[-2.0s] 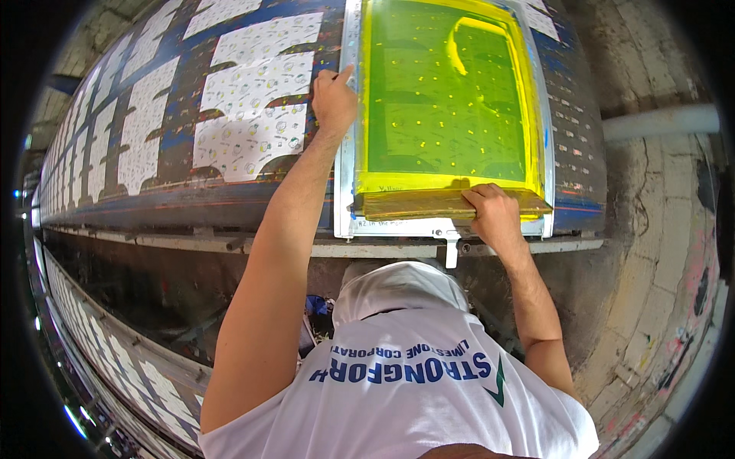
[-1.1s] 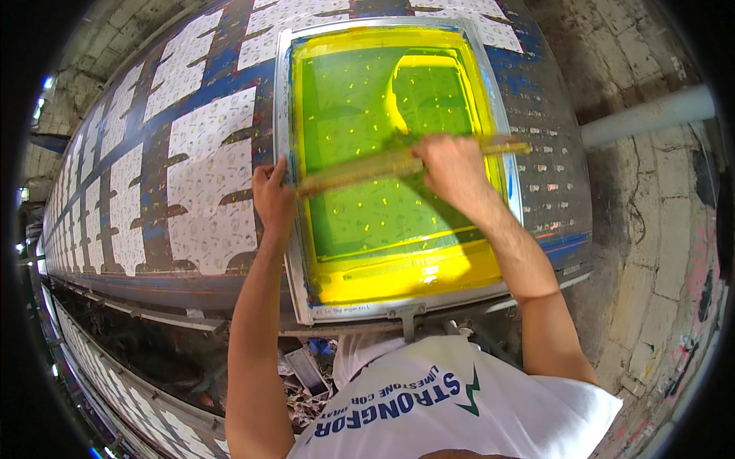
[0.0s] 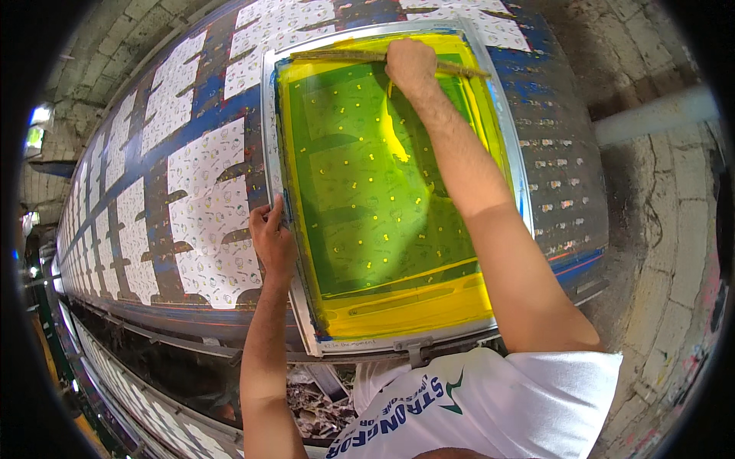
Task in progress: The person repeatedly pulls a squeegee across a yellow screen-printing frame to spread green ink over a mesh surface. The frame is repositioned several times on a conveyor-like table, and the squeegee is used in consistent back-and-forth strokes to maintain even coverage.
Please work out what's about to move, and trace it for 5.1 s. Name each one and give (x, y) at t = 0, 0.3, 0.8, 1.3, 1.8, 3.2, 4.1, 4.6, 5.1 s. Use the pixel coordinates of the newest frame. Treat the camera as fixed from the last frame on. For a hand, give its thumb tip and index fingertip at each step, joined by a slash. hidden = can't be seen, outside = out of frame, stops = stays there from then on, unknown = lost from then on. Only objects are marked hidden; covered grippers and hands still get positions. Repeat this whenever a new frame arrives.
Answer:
aluminum screen-printing frame with green and yellow mesh: (388, 178) (388, 178) (388, 178) (388, 178) (399, 190) (255, 283) (221, 444) (196, 438) (168, 427)
wooden squeegee: (388, 60) (414, 127) (426, 276) (422, 303) (419, 330) (359, 385) (280, 444) (223, 432) (181, 416)
left hand: (275, 223)/(279, 197) (279, 215)/(282, 189) (289, 200)/(290, 178) (300, 194)/(289, 177) (290, 201)/(278, 186) (211, 360)/(201, 352) outside outside outside
right hand: (395, 61)/(398, 57) (421, 129)/(423, 130) (447, 281)/(439, 271) (444, 309)/(433, 295) (439, 338)/(426, 319) (417, 273)/(422, 243) (210, 419)/(194, 406) (173, 398)/(164, 390) (146, 391)/(139, 384)

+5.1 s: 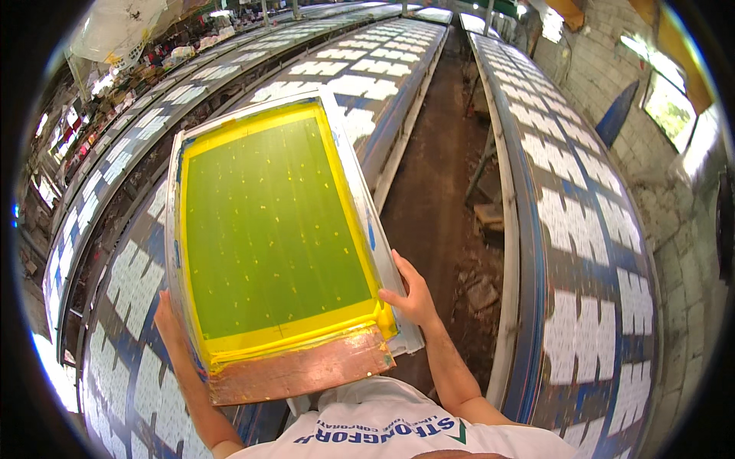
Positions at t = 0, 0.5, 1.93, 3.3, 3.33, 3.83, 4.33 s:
aluminum screen-printing frame with green and yellow mesh: (273, 235) (337, 139) (417, 52) (436, 36) (436, 36) (438, 33) (442, 31)
wooden squeegee: (301, 368) (358, 226) (424, 76) (443, 48) (444, 48) (443, 43) (446, 40)
left hand: (165, 288)/(177, 285) (236, 179)/(243, 182) (369, 52)/(370, 56) (410, 33)/(408, 36) (410, 33)/(408, 35) (413, 32)/(412, 35) (421, 29)/(420, 31)
right hand: (380, 292)/(393, 251) (419, 171)/(424, 153) (450, 66)/(451, 65) (458, 45)/(457, 47) (458, 44)/(457, 46) (457, 40)/(457, 40) (458, 39)/(458, 40)

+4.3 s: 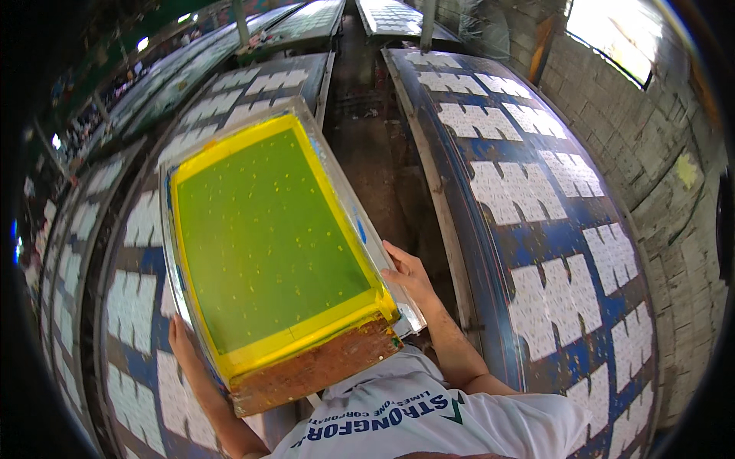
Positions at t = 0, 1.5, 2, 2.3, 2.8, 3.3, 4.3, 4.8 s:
aluminum screen-printing frame with green and yellow mesh: (268, 243) (313, 57) (316, 44) (319, 38) (322, 26) (328, 20) (350, 10) (357, 12)
wooden squeegee: (314, 366) (325, 84) (328, 61) (329, 51) (331, 37) (330, 28) (340, 18) (344, 17)
left hand: (174, 316)/(182, 314) (259, 77)/(253, 86) (271, 60)/(267, 68) (279, 50)/(276, 57) (287, 32)/(284, 38) (295, 27)/(290, 32) (322, 12)/(323, 15) (334, 13)/(333, 16)
right hand: (381, 272)/(385, 243) (356, 57)/(358, 58) (349, 41)/(352, 43) (351, 34)/(353, 37) (350, 26)/(351, 28) (349, 17)/(353, 20) (362, 11)/(367, 13) (366, 12)/(372, 14)

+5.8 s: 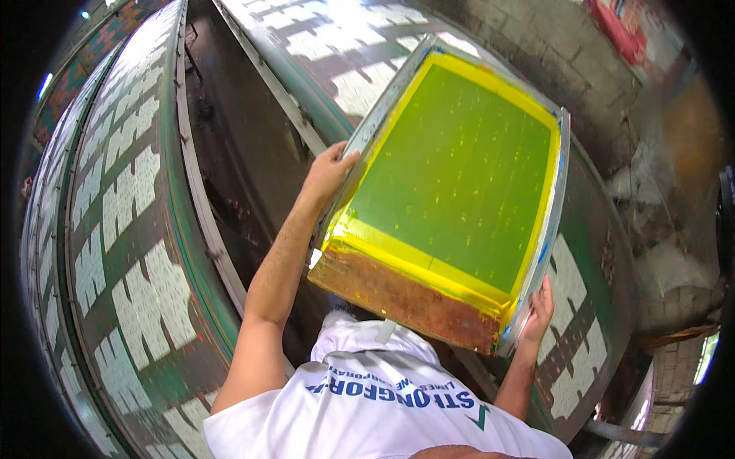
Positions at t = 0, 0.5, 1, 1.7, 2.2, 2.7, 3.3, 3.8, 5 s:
aluminum screen-printing frame with green and yellow mesh: (454, 189) (374, 91) (317, 29) (234, 1) outside outside outside outside outside
wooden squeegee: (402, 299) (337, 189) (292, 91) (221, 36) (230, 13) (201, 5) (198, 3) outside outside
left hand: (358, 154)/(350, 147) (302, 83)/(299, 81) (265, 37)/(264, 39) (199, 20)/(197, 26) outside (184, 0)/(182, 5) (172, 5)/(172, 9) outside outside
right hand: (534, 293)/(542, 274) (490, 182)/(495, 168) (400, 57)/(413, 57) outside outside outside outside outside outside

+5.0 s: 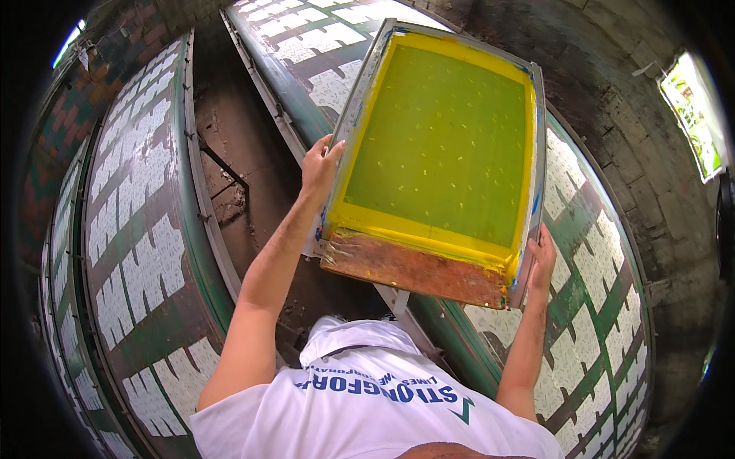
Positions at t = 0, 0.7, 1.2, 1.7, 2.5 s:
aluminum screen-printing frame with green and yellow mesh: (436, 155) (329, 57) (311, 33) (295, 14) outside
wooden squeegee: (413, 270) (313, 128) (298, 80) (282, 52) (250, 25)
left hand: (342, 144)/(330, 137) (268, 63)/(264, 62) (270, 33)/(266, 34) (262, 18)/(260, 19) (241, 1)/(242, 3)
right hand: (532, 239)/(542, 223) (408, 94)/(422, 92) (379, 46)/(389, 46) (349, 19)/(362, 22) outside

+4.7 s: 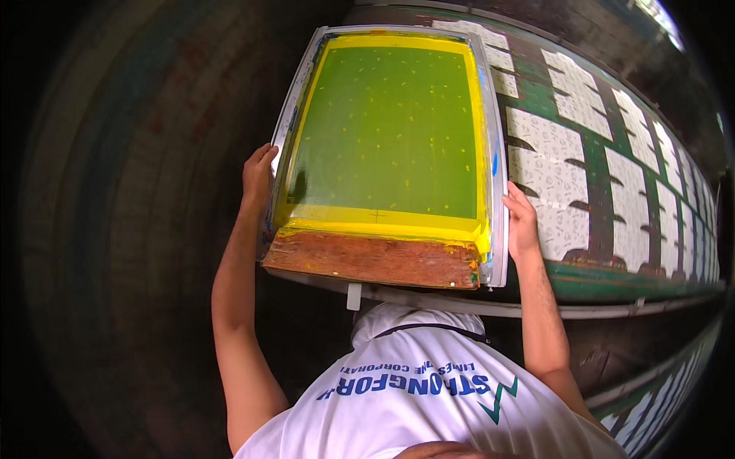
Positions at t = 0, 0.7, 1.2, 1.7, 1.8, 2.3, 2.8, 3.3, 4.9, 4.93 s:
aluminum screen-printing frame with green and yellow mesh: (388, 138) (406, 214) (381, 208) (379, 196) (380, 196) (387, 192) (393, 187) stops
wooden squeegee: (371, 259) (391, 275) (380, 259) (378, 246) (377, 244) (371, 239) (370, 226) (375, 222) (381, 95) (381, 94)
left hand: (271, 155)/(272, 145) (339, 225)/(337, 221) (322, 224)/(316, 220) (325, 207)/(315, 208) (327, 206)/(318, 206) (329, 198)/(320, 199) (325, 185)/(324, 181) (328, 185)/(330, 173) (324, 174)/(328, 161) (325, 173)/(329, 161)
right hand: (507, 202)/(502, 183) (455, 236)/(458, 230) (433, 214)/(437, 206) (429, 207)/(436, 201) (430, 206)/(438, 200) (388, 246)/(383, 230) (385, 226)/(378, 219) (389, 221)/(383, 216) (389, 99)/(391, 99) (390, 99)/(392, 99)

